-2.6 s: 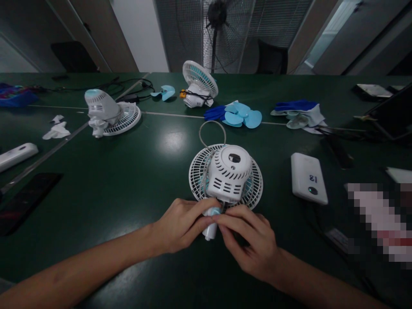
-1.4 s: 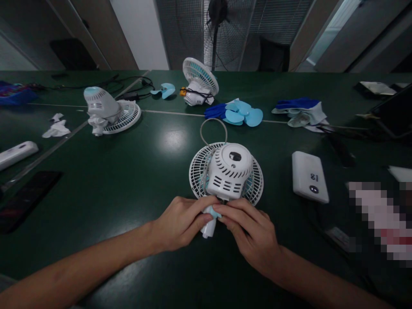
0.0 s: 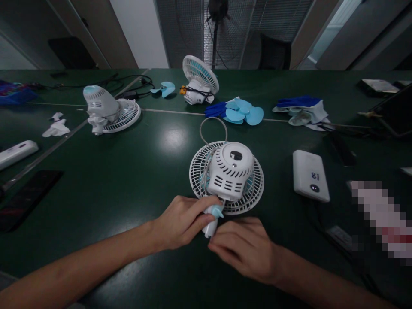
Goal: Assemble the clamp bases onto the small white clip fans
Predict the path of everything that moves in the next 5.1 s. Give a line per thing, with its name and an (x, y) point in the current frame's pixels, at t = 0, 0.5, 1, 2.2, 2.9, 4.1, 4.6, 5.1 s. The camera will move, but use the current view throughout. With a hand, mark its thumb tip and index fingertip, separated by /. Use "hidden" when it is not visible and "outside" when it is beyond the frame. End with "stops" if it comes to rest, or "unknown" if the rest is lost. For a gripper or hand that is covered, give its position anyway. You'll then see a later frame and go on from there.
right hand: (216, 243)/(215, 243) (230, 220)/(215, 213) (229, 215)/(215, 211) (225, 221)/(225, 225) (227, 218)/(215, 212) (223, 220)/(223, 217) (221, 219)/(226, 233) (230, 219)/(218, 214)

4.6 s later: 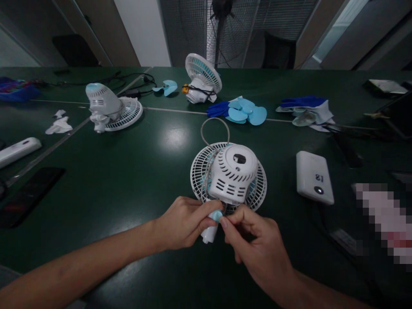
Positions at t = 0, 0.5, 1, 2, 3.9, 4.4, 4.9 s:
white clip fan with open motor back: (230, 174) (230, 175) (230, 175) (230, 176) (210, 148) (181, 113) (165, 100)
light blue screw knob: (216, 215) (215, 217) (218, 217) (219, 216) (187, 167) (168, 123) (156, 107)
left hand: (215, 226)/(221, 212) (214, 223)/(223, 210) (214, 226)/(224, 204) (214, 225)/(224, 205) (190, 173)/(192, 163) (172, 127)/(169, 120) (162, 110)/(155, 106)
right hand: (223, 220)/(228, 234) (233, 221)/(220, 215) (225, 224)/(223, 218) (224, 222)/(224, 218) unknown

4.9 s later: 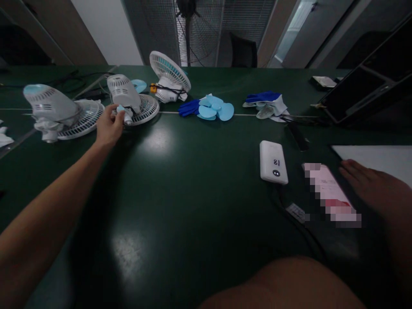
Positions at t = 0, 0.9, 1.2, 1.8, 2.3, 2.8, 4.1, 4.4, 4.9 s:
white clip fan with blue motor cap: (62, 112) (62, 110) (65, 110) (64, 110) (65, 111) (82, 142) (187, 180) (194, 171) (196, 168)
white forked clamp base: (48, 130) (51, 128) (52, 127) (55, 127) (57, 127) (75, 165) (161, 238) (167, 239) (158, 229)
white screw knob: hidden hidden hidden hidden (86, 141) (86, 141) (215, 130) (244, 136) (215, 210)
left hand: (127, 112)/(119, 108) (64, 132)/(52, 120) (73, 131)/(67, 122) (81, 128)/(78, 121) (71, 126)/(61, 120) (93, 165)/(83, 163) (171, 209)/(177, 211) (173, 222)/(187, 211) (172, 234)/(169, 213)
right hand: (348, 171)/(335, 178) (230, 277)/(217, 288) outside outside/(135, 308) outside/(134, 306) (147, 269)/(130, 270) (211, 130)/(209, 126) (229, 139)/(235, 129) (205, 213)/(202, 216)

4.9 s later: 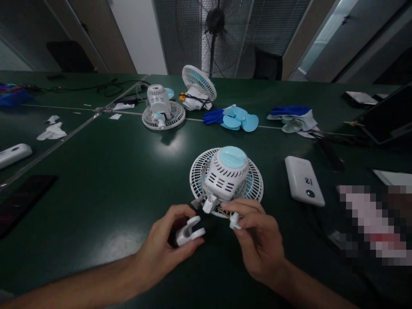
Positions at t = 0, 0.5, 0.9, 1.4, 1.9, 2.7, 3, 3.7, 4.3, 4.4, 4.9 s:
white forked clamp base: (190, 232) (195, 221) (206, 230) (206, 216) (202, 213) (204, 216) (207, 217) stops
white screw knob: (235, 221) (231, 222) (238, 225) (229, 222) (224, 220) (219, 216) (219, 216) stops
left hand: (199, 239)/(198, 218) (202, 230)/(198, 213) (209, 261)/(204, 220) (208, 235)/(202, 209) (200, 226)/(200, 206) (202, 232)/(204, 210) (203, 232)/(205, 210) (203, 230)/(204, 219) (204, 227)/(205, 213) stops
right hand: (238, 224)/(240, 227) (235, 222)/(236, 222) (243, 225)/(243, 226) (236, 223)/(233, 224) (229, 221)/(227, 222) (225, 218)/(221, 219) (225, 217)/(221, 220) (223, 207)/(218, 230) (226, 224)/(224, 216) (225, 225)/(223, 217) (228, 221)/(224, 222)

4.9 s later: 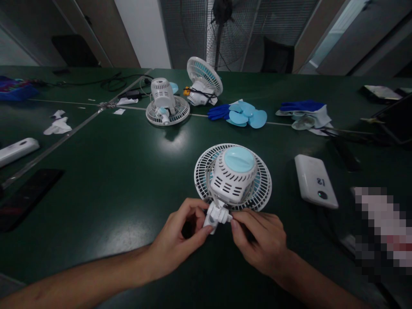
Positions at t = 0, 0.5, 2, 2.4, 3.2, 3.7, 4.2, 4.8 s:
right hand: (234, 221)/(230, 222) (240, 221)/(230, 216) (243, 221)/(230, 219) (248, 225)/(231, 219) (248, 227)/(232, 220) (233, 225)/(229, 215) (229, 223)/(229, 216) (233, 215)/(231, 219)

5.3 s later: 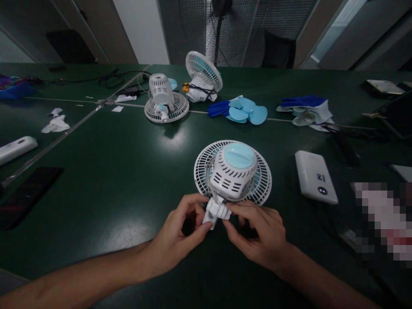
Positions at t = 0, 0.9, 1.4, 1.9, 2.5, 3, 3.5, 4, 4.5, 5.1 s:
white clip fan with blue motor cap: (233, 173) (233, 172) (234, 171) (233, 172) (233, 176) (224, 201) (220, 291) (223, 303) (221, 303) (222, 288)
white forked clamp base: (211, 214) (213, 207) (211, 207) (210, 209) (210, 213) (206, 246) outside outside outside outside
white screw knob: (225, 213) (223, 211) (224, 212) (222, 213) (223, 215) (220, 247) outside outside outside outside
left hand: (207, 225)/(208, 202) (214, 219)/(224, 211) (216, 219)/(225, 207) (214, 220)/(223, 207) (214, 223)/(223, 207) (210, 257)/(220, 233) outside outside outside outside
right hand: (229, 221)/(227, 209) (232, 220)/(227, 213) (228, 219)/(228, 212) (229, 212)/(224, 220) (229, 220)/(224, 223) (226, 269)/(223, 241) outside outside outside outside

